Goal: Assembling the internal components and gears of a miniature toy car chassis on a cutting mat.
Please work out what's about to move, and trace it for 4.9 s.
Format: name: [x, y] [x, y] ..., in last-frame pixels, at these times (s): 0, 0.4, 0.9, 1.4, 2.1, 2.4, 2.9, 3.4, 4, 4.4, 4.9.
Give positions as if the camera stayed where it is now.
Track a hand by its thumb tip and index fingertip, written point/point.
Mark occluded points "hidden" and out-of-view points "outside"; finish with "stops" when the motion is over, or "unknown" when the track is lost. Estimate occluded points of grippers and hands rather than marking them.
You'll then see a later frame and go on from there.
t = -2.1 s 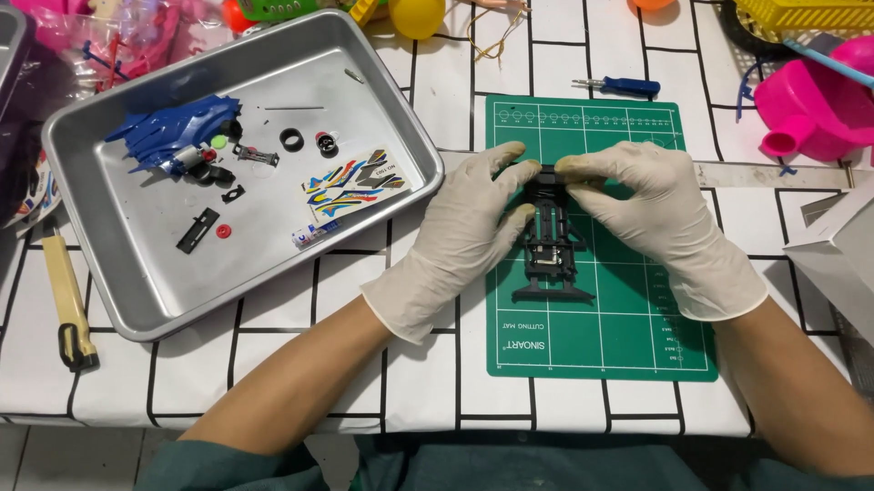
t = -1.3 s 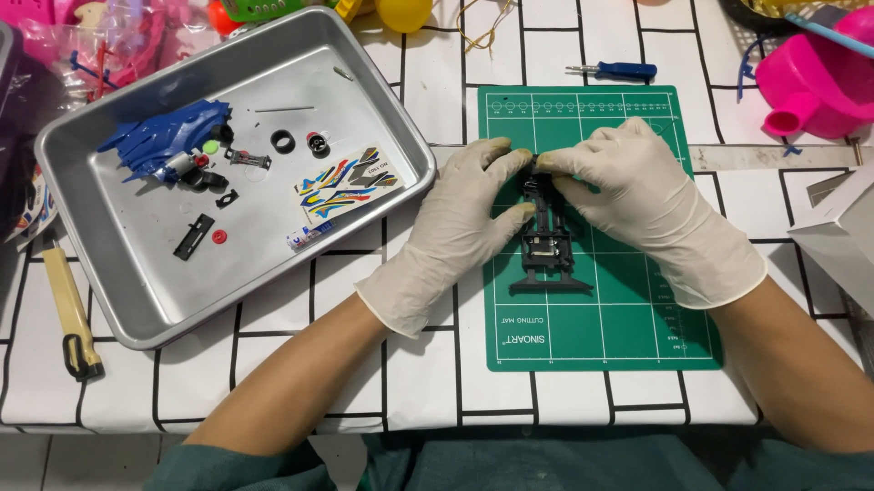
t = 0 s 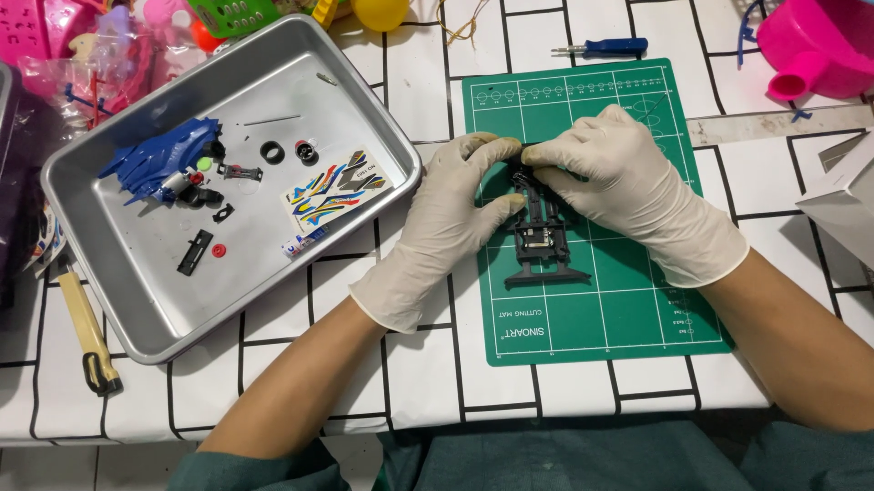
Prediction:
small black rectangular cover plate: [194, 252] [194, 252] [194, 252] [194, 252] [194, 252] [194, 252] [194, 252] [194, 252] [194, 252] [194, 240] [516, 166]
left hand: [528, 198]/[522, 140] [524, 197]/[518, 144] [523, 199]/[518, 160] [527, 200]/[523, 167] [528, 201]/[523, 168] [527, 203]/[523, 163] [526, 185]/[524, 144] [233, 133]/[233, 121] [193, 240]/[173, 227] [175, 232]/[178, 214] [502, 199]/[512, 152]
right hand: [540, 160]/[525, 158] [549, 177]/[543, 145] [543, 167]/[532, 150] [546, 169]/[533, 150] [544, 172]/[537, 142] [547, 172]/[538, 140] [617, 103]/[611, 76] [662, 98]/[657, 59] [671, 113]/[659, 101] [680, 93]/[663, 57] [577, 166]/[577, 140]

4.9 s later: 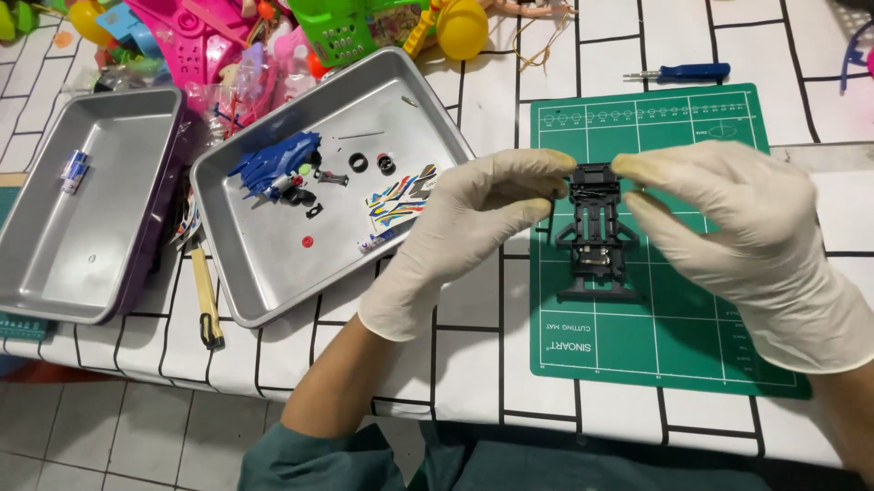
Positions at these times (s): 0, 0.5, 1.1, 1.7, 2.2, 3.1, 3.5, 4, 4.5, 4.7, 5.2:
small black rectangular cover plate: [568, 181] [571, 208] [600, 174] [596, 177] [594, 180] stops
left hand: [551, 210]/[564, 168] [562, 202]/[557, 181] [555, 199]/[575, 154] [568, 218]/[577, 163] [552, 209]/[575, 169] [560, 201]/[576, 177] [573, 202]/[576, 183] [568, 191]/[575, 186] stops
right hand: [629, 184]/[628, 159] [587, 240]/[578, 210] [630, 183]/[627, 168] [617, 185]/[610, 177] [617, 189]/[608, 180] [622, 185]/[608, 183] [623, 185]/[608, 186] [623, 186]/[607, 186] [618, 188]/[605, 183] stops

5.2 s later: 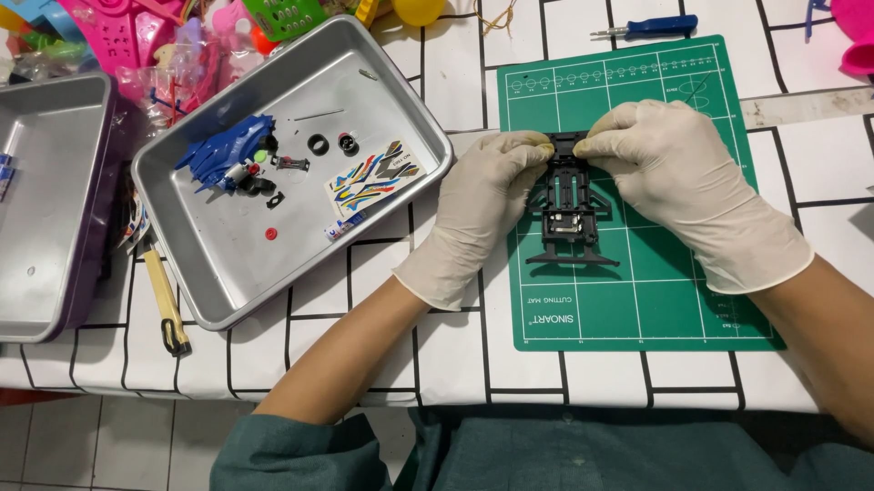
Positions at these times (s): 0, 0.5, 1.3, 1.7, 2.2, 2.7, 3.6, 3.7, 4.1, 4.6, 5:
black toy car chassis: [568, 202] [570, 200] [574, 203] [581, 207] [588, 203] [587, 205] [596, 204] stops
small black rectangular cover plate: [564, 149] [564, 147] [568, 148] [573, 150] [571, 151] [579, 151] stops
left hand: [539, 159]/[552, 154] [541, 162]/[552, 155] [543, 162]/[554, 138] [552, 167]/[556, 142] [555, 168]/[545, 148] [556, 169]/[545, 147] [556, 169]/[551, 151] [554, 170]/[552, 150] [547, 152]/[546, 118] [562, 154]/[563, 138] [560, 159]/[563, 147]
right hand: [589, 152]/[577, 149] [591, 153]/[578, 148] [609, 149]/[581, 148] [611, 155]/[582, 149] [605, 146]/[582, 137] [609, 153]/[589, 143] [625, 142]/[610, 130] [624, 137]/[603, 119] [599, 142]/[605, 131] [598, 146]/[597, 140] [595, 144]/[597, 142]

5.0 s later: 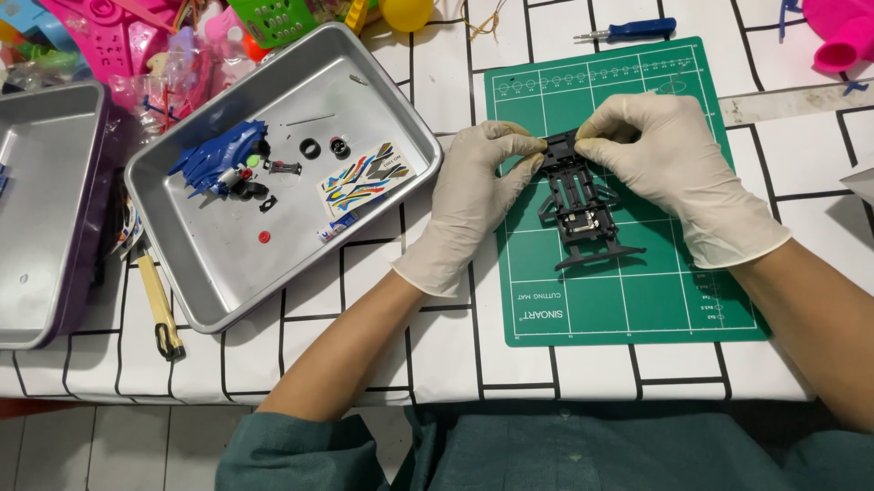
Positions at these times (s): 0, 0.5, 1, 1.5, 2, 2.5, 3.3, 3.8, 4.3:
black toy car chassis: [579, 202] [577, 204] [583, 204] [578, 208] [573, 211] [565, 208] [565, 210] stops
left hand: [543, 158]/[546, 147] [539, 151]/[542, 124] [554, 168]/[539, 138] [548, 162]/[535, 143] [546, 164]/[533, 145] [539, 151]/[534, 136] [544, 158]/[536, 137] [541, 159]/[534, 137] [541, 166]/[537, 144]
right hand: [577, 144]/[578, 142] [579, 143]/[577, 143] [592, 147]/[585, 138] [584, 158]/[597, 141] [579, 163]/[597, 148] [586, 148]/[604, 141] [573, 155]/[576, 168] [573, 157]/[575, 166] [571, 169]/[578, 176]

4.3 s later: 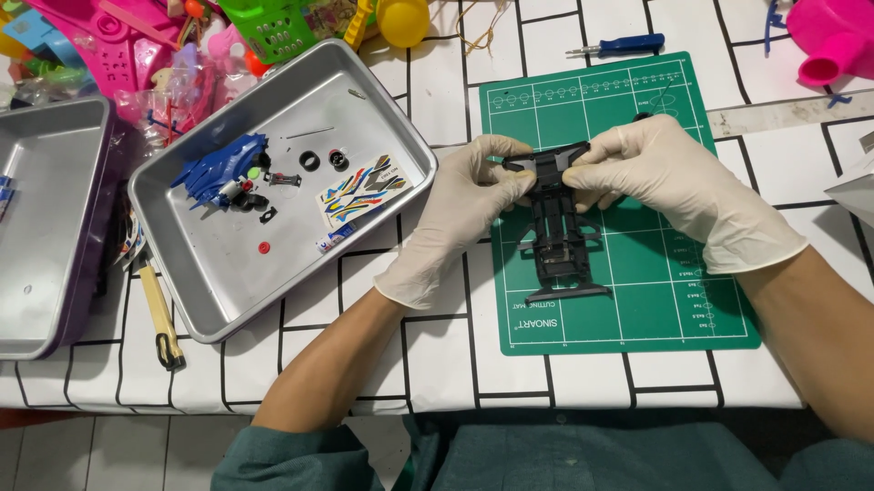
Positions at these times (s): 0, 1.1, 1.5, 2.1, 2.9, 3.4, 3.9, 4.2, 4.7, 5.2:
left hand: [533, 177]/[529, 155] [518, 146]/[534, 140] [517, 147]/[535, 151] [535, 166]/[525, 182] [530, 168]/[524, 135] [531, 171]/[522, 151] [529, 175]/[516, 147] [533, 182]/[509, 151] [535, 189]/[512, 142] [239, 122]/[235, 126]
right hand: [561, 179]/[569, 186] [574, 170]/[572, 175] [573, 168]/[571, 174] [565, 169]/[573, 182] [569, 163]/[571, 173] [566, 166]/[561, 162] [561, 173]/[553, 138] [564, 176]/[557, 141] [575, 161]/[568, 132] [672, 82]/[654, 60]

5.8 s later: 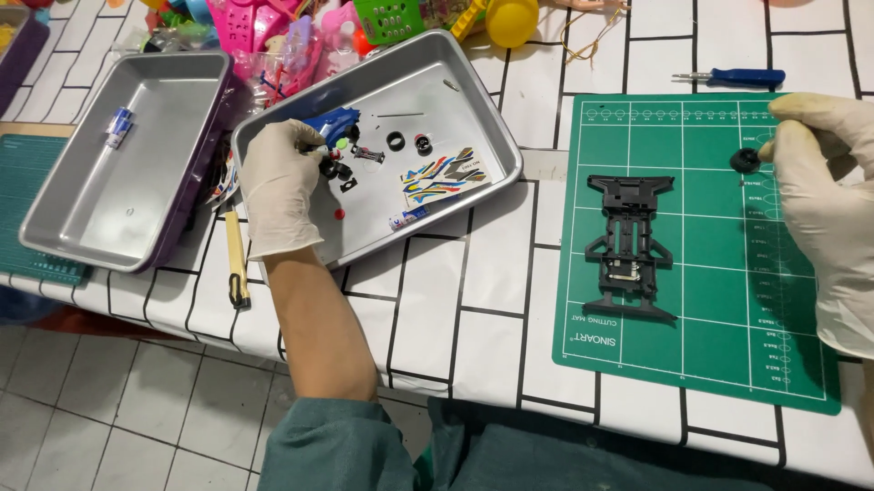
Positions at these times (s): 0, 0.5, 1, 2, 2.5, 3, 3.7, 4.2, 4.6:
small silver electric motor: [322, 151] [473, 110] [627, 202] [641, 203] [645, 204] [656, 207] [652, 199] [632, 212] [634, 215]
left hand: [325, 154]/[322, 145] [460, 110]/[467, 94] [600, 181]/[610, 188] [616, 223]/[618, 190] [620, 226]/[621, 193] [628, 234]/[636, 193] [625, 226]/[627, 186] [629, 238]/[631, 190] [625, 244]/[632, 199]
right hand: [791, 119]/[779, 98] [725, 156]/[725, 115] [643, 217]/[640, 184] [655, 218]/[655, 187] [641, 212]/[640, 185] [650, 219]/[656, 186] [669, 209]/[662, 181] [658, 221]/[651, 196] [651, 235]/[661, 203]

